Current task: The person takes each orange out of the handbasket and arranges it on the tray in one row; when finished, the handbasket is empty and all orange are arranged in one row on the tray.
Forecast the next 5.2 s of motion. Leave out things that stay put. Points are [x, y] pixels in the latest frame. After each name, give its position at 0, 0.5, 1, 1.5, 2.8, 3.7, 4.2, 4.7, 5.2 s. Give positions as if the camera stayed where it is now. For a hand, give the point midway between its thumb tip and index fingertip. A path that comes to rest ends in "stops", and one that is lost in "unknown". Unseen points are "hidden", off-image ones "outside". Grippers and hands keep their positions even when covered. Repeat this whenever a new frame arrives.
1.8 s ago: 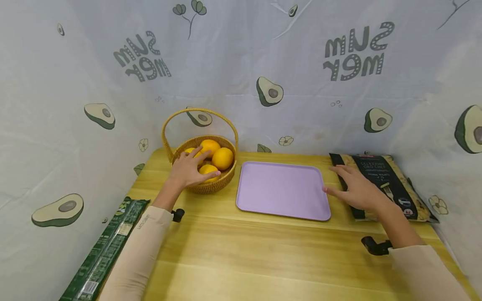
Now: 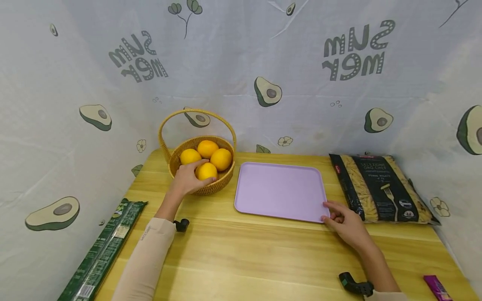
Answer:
orange: [206, 172] [207, 164] [236, 171] [249, 179] [249, 180] [246, 181] stops
left hand: [220, 169] [220, 162] [249, 169] [262, 175] [260, 177] [253, 179] [218, 163] [203, 160] [203, 158]

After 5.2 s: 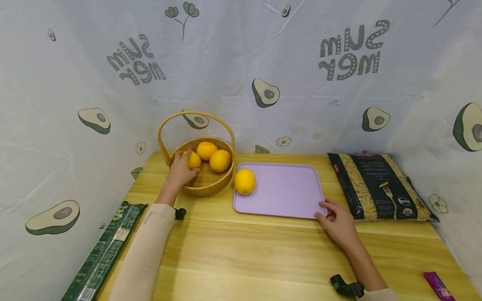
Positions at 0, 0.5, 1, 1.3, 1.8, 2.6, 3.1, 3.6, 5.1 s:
orange: [192, 161] [193, 161] [195, 161] [196, 164] [208, 165] [259, 171] [268, 177] [266, 181] [269, 184]
left hand: [202, 159] [204, 160] [206, 161] [206, 162] [220, 163] [272, 170] [282, 176] [280, 180] [280, 183]

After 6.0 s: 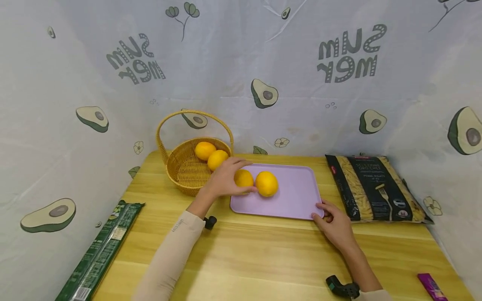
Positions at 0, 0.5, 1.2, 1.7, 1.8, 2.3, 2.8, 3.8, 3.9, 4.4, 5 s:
orange: [218, 160] [218, 160] [216, 162] [211, 163] [209, 160] [221, 164] [267, 166] [293, 183] [290, 183] stops
left hand: [263, 177] [226, 161] [226, 163] [223, 162] [221, 160] [234, 163] [280, 166] [306, 184] [305, 184] [301, 187] [301, 187]

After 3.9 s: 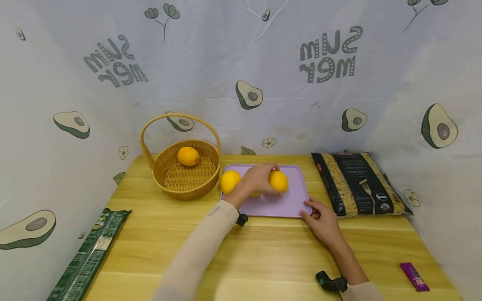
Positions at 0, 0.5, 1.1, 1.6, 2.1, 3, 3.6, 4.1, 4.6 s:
left hand: [292, 182] [288, 185] [289, 186] [284, 182] [254, 171] [202, 153] [201, 157] [200, 162] [198, 158]

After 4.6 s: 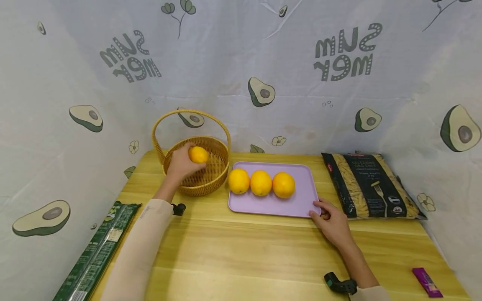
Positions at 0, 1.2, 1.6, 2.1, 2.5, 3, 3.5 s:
orange: [198, 156] [257, 165] [287, 171] [309, 174] [310, 180] [310, 187] [309, 187]
left hand: [208, 155] [271, 164] [301, 171] [324, 175] [325, 183] [323, 188] [322, 188]

